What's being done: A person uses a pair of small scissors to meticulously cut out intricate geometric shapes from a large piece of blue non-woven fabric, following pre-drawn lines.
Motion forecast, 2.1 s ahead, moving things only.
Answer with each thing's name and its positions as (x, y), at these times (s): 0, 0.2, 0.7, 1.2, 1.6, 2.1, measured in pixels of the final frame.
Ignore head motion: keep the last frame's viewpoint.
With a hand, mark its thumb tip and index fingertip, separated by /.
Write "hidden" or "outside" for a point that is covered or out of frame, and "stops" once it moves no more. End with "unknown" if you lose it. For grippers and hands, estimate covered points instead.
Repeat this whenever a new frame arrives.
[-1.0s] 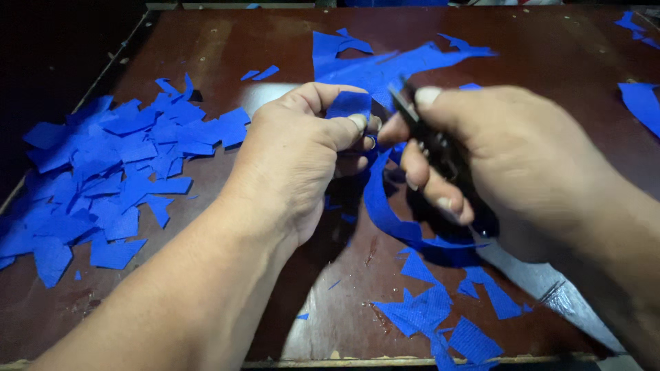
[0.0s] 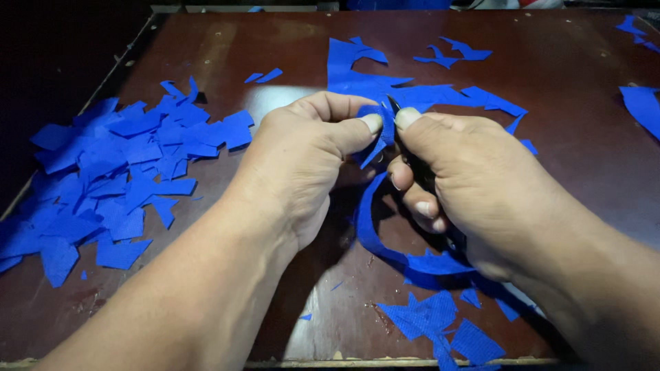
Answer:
small black scissors: (421, 168) (422, 169) (423, 172) (434, 172) stops
left hand: (380, 120)/(376, 117) (384, 122)/(382, 117) (366, 108)/(355, 99) (354, 103)/(352, 94) (362, 102)/(355, 90) (368, 106)/(360, 92)
right hand: (399, 109)/(403, 165) (402, 110)/(405, 162) (404, 116)/(377, 157) (409, 133)/(383, 169) (401, 128)/(382, 180) (399, 134)/(388, 182)

